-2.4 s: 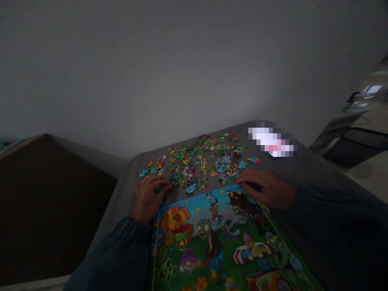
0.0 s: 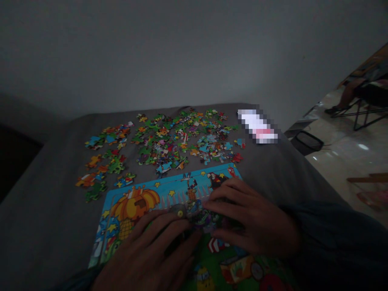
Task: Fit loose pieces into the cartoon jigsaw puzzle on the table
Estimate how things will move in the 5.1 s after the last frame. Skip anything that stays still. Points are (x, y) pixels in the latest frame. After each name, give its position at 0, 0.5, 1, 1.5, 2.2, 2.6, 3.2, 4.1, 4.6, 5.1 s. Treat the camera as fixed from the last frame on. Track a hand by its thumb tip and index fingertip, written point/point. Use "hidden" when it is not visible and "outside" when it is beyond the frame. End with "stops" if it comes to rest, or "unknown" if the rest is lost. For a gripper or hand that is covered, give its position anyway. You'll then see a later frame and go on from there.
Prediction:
grey-purple jigsaw piece: (195, 208) (199, 209) (206, 211) (203, 207) (203, 206) (200, 205) (198, 205) stops
left hand: (191, 253)/(204, 237) (188, 258)/(206, 240) (193, 262)/(211, 238) (192, 258)/(214, 239) (190, 259)/(214, 240) (191, 259)/(216, 240) (194, 262)/(217, 238) (197, 263)/(216, 237) (198, 264)/(215, 237) (200, 268)/(212, 234)
right hand: (216, 235)/(205, 209) (219, 220)/(208, 213) (214, 255)/(211, 217) (220, 216)/(205, 211) (220, 221)/(205, 217) (214, 212)/(202, 203) (214, 212)/(200, 203) (221, 217)/(206, 213) (226, 191)/(211, 185) (243, 145)/(235, 135)

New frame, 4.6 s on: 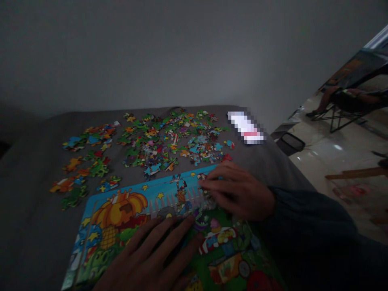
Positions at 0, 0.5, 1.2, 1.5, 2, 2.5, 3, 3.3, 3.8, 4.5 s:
pile of loose jigsaw pieces: (173, 141) (173, 141) (173, 141) (173, 141) (174, 142) (169, 143) (169, 146) (171, 144) (166, 144) (171, 144)
left hand: (186, 269)/(204, 239) (189, 272)/(201, 236) (187, 278)/(198, 236) (186, 276)/(197, 235) (183, 260)/(194, 236) (191, 289)/(195, 236) (193, 287)/(196, 236) (189, 276)/(197, 234) (188, 276)/(198, 235) (191, 280)/(199, 234)
right hand: (215, 192)/(200, 187) (232, 146)/(224, 137) (180, 139)/(179, 131) (184, 124)/(182, 119) (182, 121)/(181, 116) (163, 128)/(156, 122) (148, 153)/(141, 140) (157, 158)/(151, 140) (138, 180)/(125, 156) (155, 170)/(150, 146)

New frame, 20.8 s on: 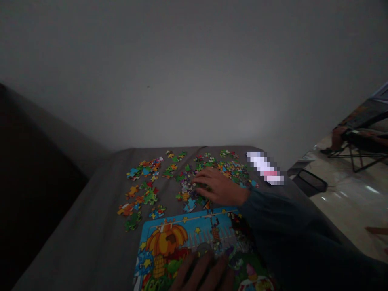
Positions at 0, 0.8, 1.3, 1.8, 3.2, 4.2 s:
purple and green jigsaw piece: hidden (183, 176) (234, 237) (232, 246) (228, 248) (228, 248)
right hand: (198, 189)/(191, 181) (187, 186)/(179, 175) (239, 239)/(232, 234) (239, 250)/(229, 246) (183, 190)/(180, 185) (215, 203)/(207, 193)

